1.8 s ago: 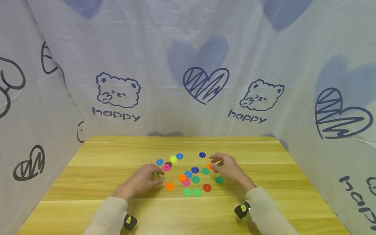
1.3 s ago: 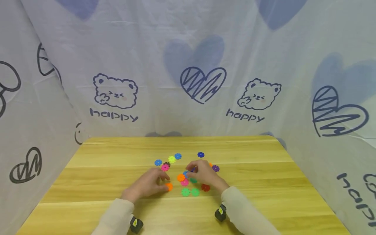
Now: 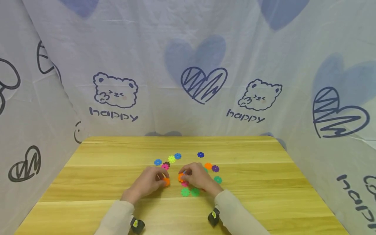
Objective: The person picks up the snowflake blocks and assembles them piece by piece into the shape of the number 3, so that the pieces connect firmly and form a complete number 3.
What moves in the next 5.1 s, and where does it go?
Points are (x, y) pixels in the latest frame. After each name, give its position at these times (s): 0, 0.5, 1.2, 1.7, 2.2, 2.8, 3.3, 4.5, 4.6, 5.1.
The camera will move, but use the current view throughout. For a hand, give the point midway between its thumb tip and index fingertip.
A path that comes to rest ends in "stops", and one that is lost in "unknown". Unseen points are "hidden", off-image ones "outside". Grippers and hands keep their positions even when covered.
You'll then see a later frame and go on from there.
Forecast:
left hand: (168, 178) (169, 176) (173, 177) (174, 176) stops
right hand: (179, 172) (181, 170) (182, 172) (182, 174) (181, 177) (181, 178) (181, 178) (184, 173) (183, 175) (182, 181)

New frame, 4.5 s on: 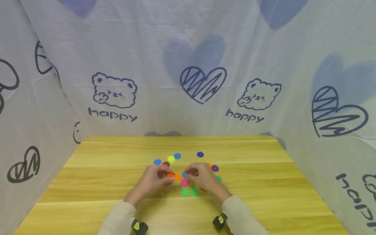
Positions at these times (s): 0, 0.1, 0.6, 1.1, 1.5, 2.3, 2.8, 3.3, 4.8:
orange snowflake block: (170, 176) (171, 176) (171, 177) (173, 179) (172, 178) (173, 178) (174, 180) stops
right hand: (184, 173) (183, 175) (182, 181) (183, 182) (185, 179) (186, 174) (186, 175) (187, 176) (187, 179)

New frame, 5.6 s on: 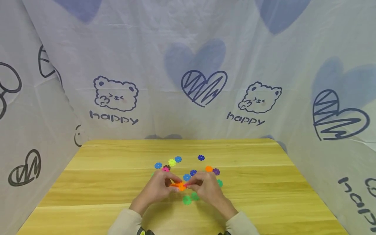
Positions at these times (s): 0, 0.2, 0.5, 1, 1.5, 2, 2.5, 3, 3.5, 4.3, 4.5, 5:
orange snowflake block: (175, 185) (175, 184) (175, 182) (175, 182) (177, 185) (173, 185) (170, 185) (168, 187) (168, 188) (170, 193) stops
orange snowflake block: (182, 187) (182, 186) (182, 184) (183, 180) (183, 180) (180, 182) (176, 181) (173, 181) (173, 182) stops
pink snowflake block: (187, 185) (187, 185) (188, 182) (188, 179) (190, 180) (187, 182) (181, 179) stops
light green snowflake block: (196, 196) (196, 196) (196, 196) (196, 196) (196, 196) (196, 196) (196, 196) (195, 196) (194, 190) (188, 181) stops
right hand: (186, 183) (186, 182) (187, 177) (188, 173) (188, 172) (186, 175) (189, 176) (192, 192) (192, 187) (187, 179) stops

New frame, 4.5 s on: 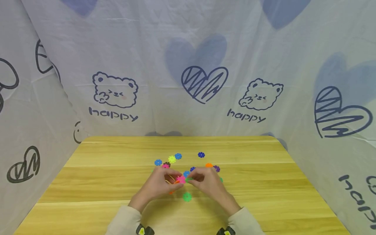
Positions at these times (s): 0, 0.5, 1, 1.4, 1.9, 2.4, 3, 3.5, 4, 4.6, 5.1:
orange snowflake block: (171, 192) (172, 191) (171, 189) (173, 191) (174, 199) (170, 196) (166, 195) (165, 195) stops
orange snowflake block: (176, 183) (175, 182) (175, 180) (176, 181) (177, 190) (172, 189) (169, 188) stops
pink snowflake block: (181, 180) (180, 179) (180, 176) (180, 178) (180, 186) (176, 184) (173, 184) (172, 184) (171, 185) stops
light green snowflake block: (189, 180) (187, 179) (186, 176) (187, 177) (186, 180) (182, 178) (179, 177) (178, 178) (178, 179) (180, 181) (180, 181)
light green snowflake block: (187, 197) (187, 197) (187, 197) (187, 197) (187, 197) (187, 197) (187, 197) (189, 197) (190, 185) (188, 179) (188, 180)
right hand: (186, 177) (187, 177) (187, 174) (189, 174) (188, 176) (188, 178) (186, 194) (186, 194) (187, 182) (186, 177) (186, 177)

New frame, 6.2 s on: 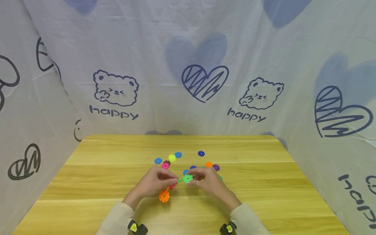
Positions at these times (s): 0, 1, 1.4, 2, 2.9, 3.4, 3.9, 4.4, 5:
orange snowflake block: (164, 196) (166, 195) (166, 196) (163, 198) (182, 205) (178, 205) stops
orange snowflake block: (168, 189) (169, 189) (169, 190) (167, 190) (179, 197) (176, 198) stops
light green snowflake block: (187, 179) (189, 177) (188, 178) (184, 180) (183, 176) (179, 177) stops

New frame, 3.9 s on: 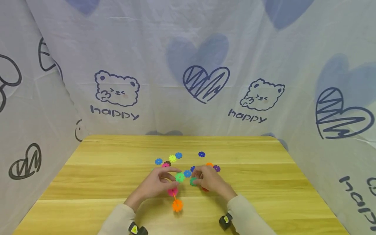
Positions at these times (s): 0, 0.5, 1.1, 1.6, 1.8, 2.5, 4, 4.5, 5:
pink snowflake block: (173, 192) (172, 190) (173, 191) (173, 192) (173, 192) (172, 192) (173, 200) (172, 200) (170, 197)
light green snowflake block: (176, 183) (175, 182) (177, 182) (176, 183) (176, 183) (175, 183) (173, 192) (173, 193) (171, 190)
light green snowflake block: (180, 178) (180, 177) (181, 178) (180, 178) (180, 178) (179, 177) (173, 185) stops
teal snowflake block: (193, 181) (190, 175) (188, 176) (187, 176) (187, 176) (185, 175) (177, 177) stops
right hand: (191, 177) (188, 174) (186, 174) (186, 174) (186, 175) (186, 172) (187, 169) (185, 172) (186, 169)

